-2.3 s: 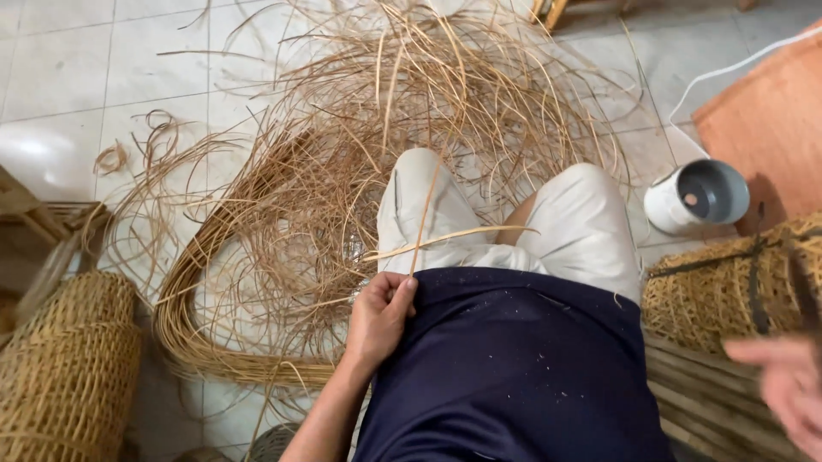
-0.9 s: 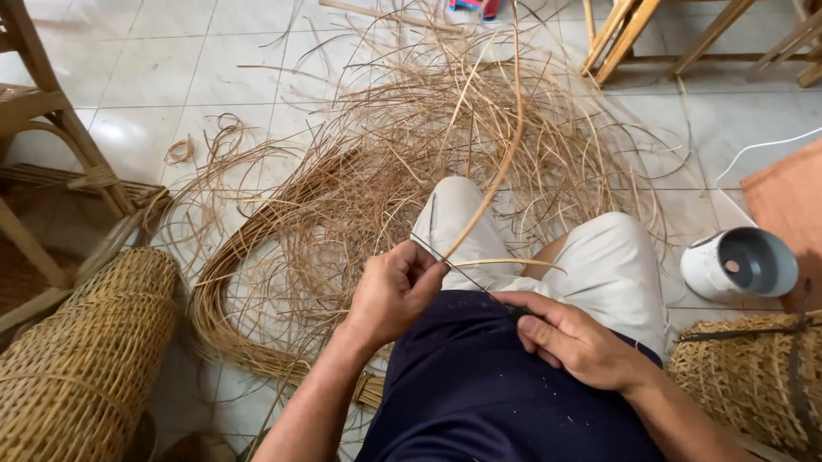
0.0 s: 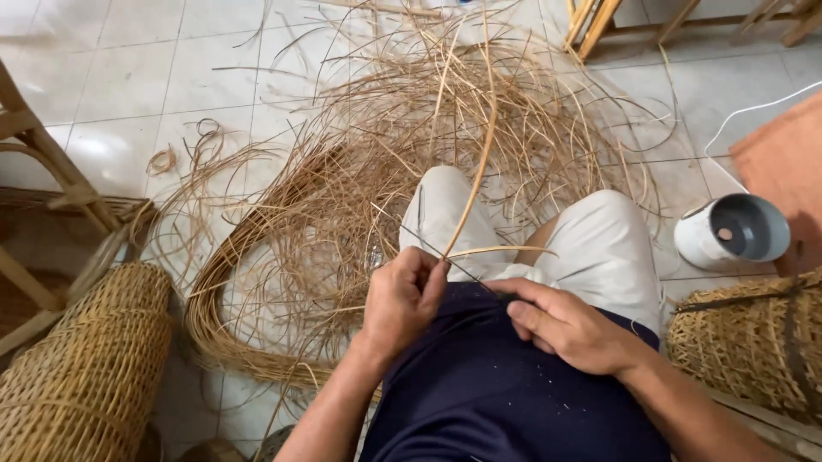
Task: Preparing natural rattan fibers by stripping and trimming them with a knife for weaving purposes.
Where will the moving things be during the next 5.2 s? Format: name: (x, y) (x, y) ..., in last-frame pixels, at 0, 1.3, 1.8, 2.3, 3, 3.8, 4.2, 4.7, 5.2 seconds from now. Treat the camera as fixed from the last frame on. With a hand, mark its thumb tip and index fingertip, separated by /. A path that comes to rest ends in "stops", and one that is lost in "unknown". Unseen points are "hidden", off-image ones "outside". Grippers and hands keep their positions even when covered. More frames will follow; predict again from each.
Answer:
long rattan strip: (484, 160) (447, 186) (468, 172) (515, 165) (501, 177) (487, 214) (468, 221) (467, 235) (457, 244)
left hand: (445, 270)/(437, 275) (418, 289)/(422, 296) (496, 284)/(489, 289) (578, 276)/(563, 273) (637, 311)/(642, 273) (647, 328)/(645, 342) (643, 326)/(649, 345) (640, 352)/(636, 349) (637, 342)/(631, 352)

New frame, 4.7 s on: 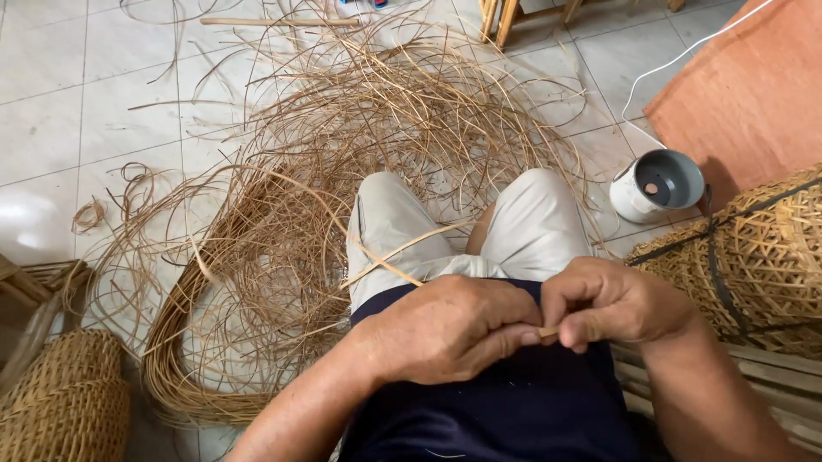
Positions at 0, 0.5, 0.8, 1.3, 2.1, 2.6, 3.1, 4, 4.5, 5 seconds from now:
long rattan strip: (366, 253) (361, 262) (350, 263) (352, 256) (332, 266) (371, 235) (367, 230) (339, 270) stops
left hand: (528, 340)/(528, 336) (528, 329)/(527, 339) (510, 309)/(504, 302) (503, 336)/(499, 330) (462, 326)/(448, 317) (501, 310)/(497, 302) (503, 295)/(505, 289) (495, 297)/(499, 283) (505, 313)/(511, 298) (509, 301)/(510, 284)
right hand: (565, 336)/(563, 337) (543, 324)/(535, 320) (522, 288)/(495, 269) (514, 329)/(480, 304) (637, 307)/(625, 264) (549, 321)/(520, 336) (552, 309)/(528, 327) (543, 325)/(503, 272) (535, 333)/(515, 302) (528, 310)/(521, 280)

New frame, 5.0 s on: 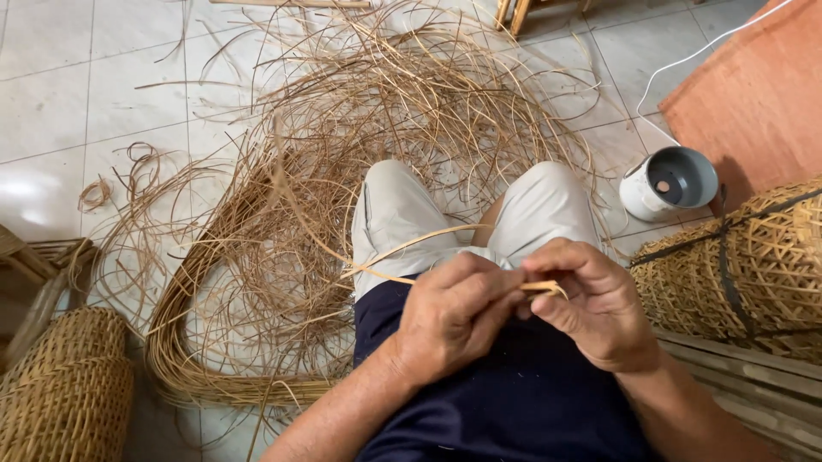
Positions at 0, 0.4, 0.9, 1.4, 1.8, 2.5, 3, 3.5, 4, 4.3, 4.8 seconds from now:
long rattan strip: (349, 263) (362, 240) (480, 217) (505, 232) (501, 233) (488, 221) (486, 225) (492, 227) (484, 234) (485, 234) (491, 229)
left hand: (519, 297)/(520, 280) (493, 284)/(499, 267) (500, 354)/(494, 283) (493, 334)/(495, 297) (478, 324)/(493, 303) (489, 330)/(489, 308) (485, 335)/(483, 321) (490, 321)/(488, 316) (480, 326)/(496, 308) (483, 341)/(492, 330) (502, 331)/(492, 326)
right hand: (537, 307)/(531, 276) (541, 305)/(522, 305) (513, 330)/(496, 330) (496, 342)/(491, 341) (493, 342)/(492, 345) (510, 331)/(502, 332) (503, 338)/(493, 328) (503, 327)/(493, 321) (515, 332)/(502, 334) (514, 334)/(505, 339) (514, 331)/(498, 326)

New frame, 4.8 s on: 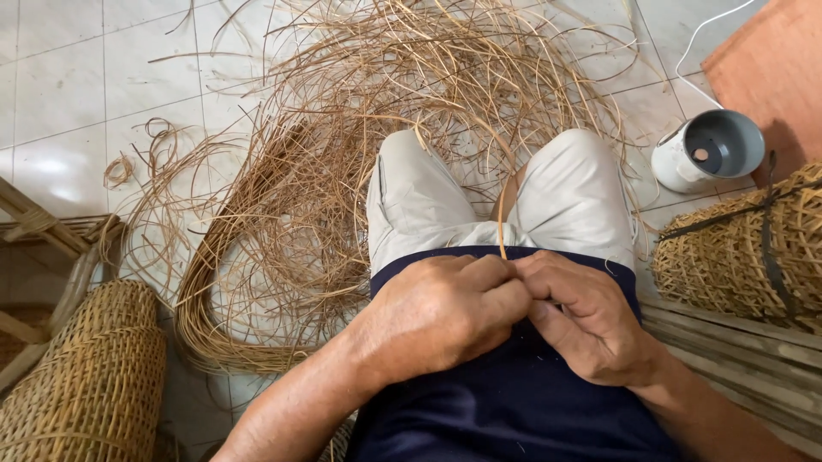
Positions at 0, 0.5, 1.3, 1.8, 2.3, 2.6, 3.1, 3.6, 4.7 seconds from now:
long rattan strip: (502, 205) (508, 203) (478, 223) (475, 225) (451, 178) (450, 181) (435, 164) (408, 225) (397, 225)
left hand: (512, 313)/(502, 308) (503, 293)/(509, 282) (516, 305)/(516, 286) (522, 282)/(518, 281) (502, 269)/(507, 273) (528, 300)/(516, 275) (628, 291)/(571, 250) (572, 279)/(559, 264) (545, 224)/(535, 218)
right hand: (525, 312)/(508, 307) (532, 307)/(523, 308) (525, 310)/(522, 305) (526, 280)/(512, 305) (548, 295)/(534, 321) (551, 295)/(546, 318) (628, 302)/(577, 305) (581, 293)/(561, 305) (567, 273)/(563, 261)

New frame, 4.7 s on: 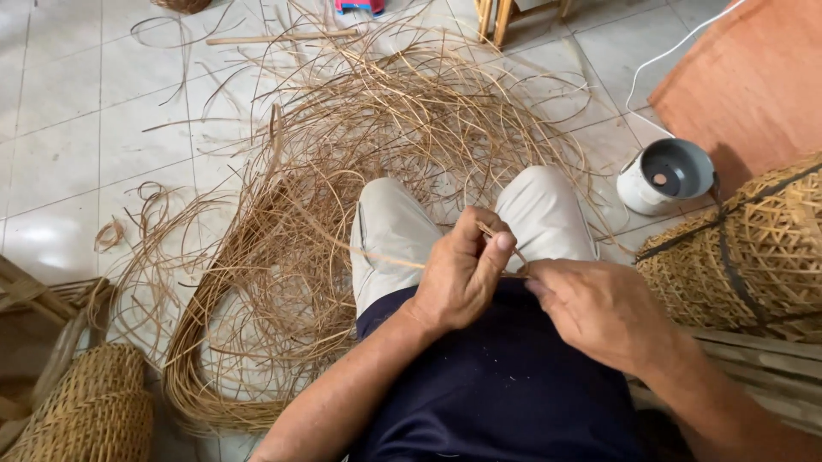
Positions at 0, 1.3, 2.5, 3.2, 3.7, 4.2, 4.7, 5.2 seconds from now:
long rattan strip: (379, 255) (393, 249) (380, 239) (373, 255) (374, 271) (379, 254) (363, 259) (382, 238)
left hand: (511, 245)/(503, 240) (502, 256)/(498, 263) (539, 299)/(500, 284) (443, 232)/(458, 250) (463, 245)/(479, 271) (525, 271)/(511, 284) (456, 246)/(463, 280) (496, 269)/(497, 269)
right hand: (541, 290)/(536, 279) (570, 270)/(579, 272) (535, 287)/(542, 298) (524, 304)/(521, 302) (557, 292)/(557, 279) (524, 286)/(542, 308) (557, 300)/(574, 319) (540, 283)/(547, 295)

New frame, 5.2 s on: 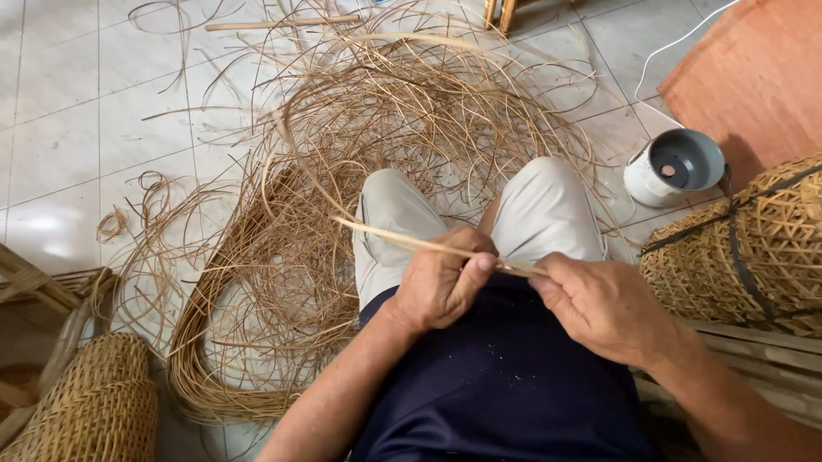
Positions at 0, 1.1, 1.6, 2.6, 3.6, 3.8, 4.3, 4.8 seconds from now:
long rattan strip: (379, 232) (377, 244) (375, 245) (384, 250) (382, 255) (381, 279) (464, 293) (395, 264)
left hand: (496, 264)/(497, 264) (497, 248)/(502, 261) (494, 251)/(489, 265) (490, 248)/(488, 271) (504, 271)/(487, 276) (477, 254)/(479, 274) (447, 251)/(452, 272) (484, 271)/(483, 276)
right hand: (539, 278)/(547, 290) (543, 276)/(532, 276) (540, 280)/(529, 293) (528, 281)/(518, 290) (511, 285)/(511, 291) (511, 288)/(512, 297) (551, 304)/(547, 308) (510, 300)/(521, 301)

